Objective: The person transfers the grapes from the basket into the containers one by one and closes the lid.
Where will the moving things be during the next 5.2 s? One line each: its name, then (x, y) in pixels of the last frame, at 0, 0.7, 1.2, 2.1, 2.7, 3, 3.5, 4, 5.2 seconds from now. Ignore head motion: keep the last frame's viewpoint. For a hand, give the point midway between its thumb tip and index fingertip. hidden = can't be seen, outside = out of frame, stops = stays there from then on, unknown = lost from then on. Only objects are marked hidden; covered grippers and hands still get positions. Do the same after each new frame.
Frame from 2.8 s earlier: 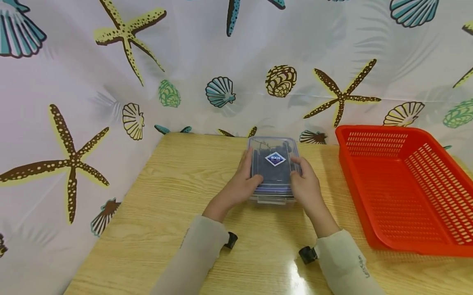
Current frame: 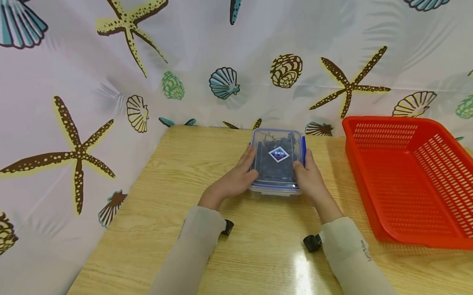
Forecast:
left hand: (242, 156) (243, 156) (243, 156) (249, 159) (251, 160) (253, 164) (252, 171) (245, 156) (240, 151)

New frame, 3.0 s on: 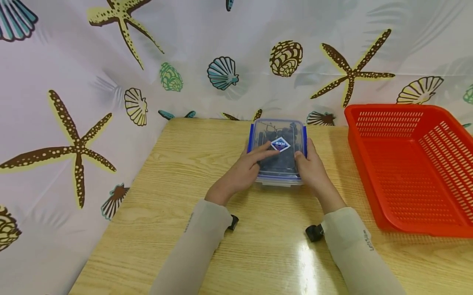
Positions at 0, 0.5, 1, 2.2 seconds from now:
left hand: (253, 156) (252, 162) (245, 148) (240, 143)

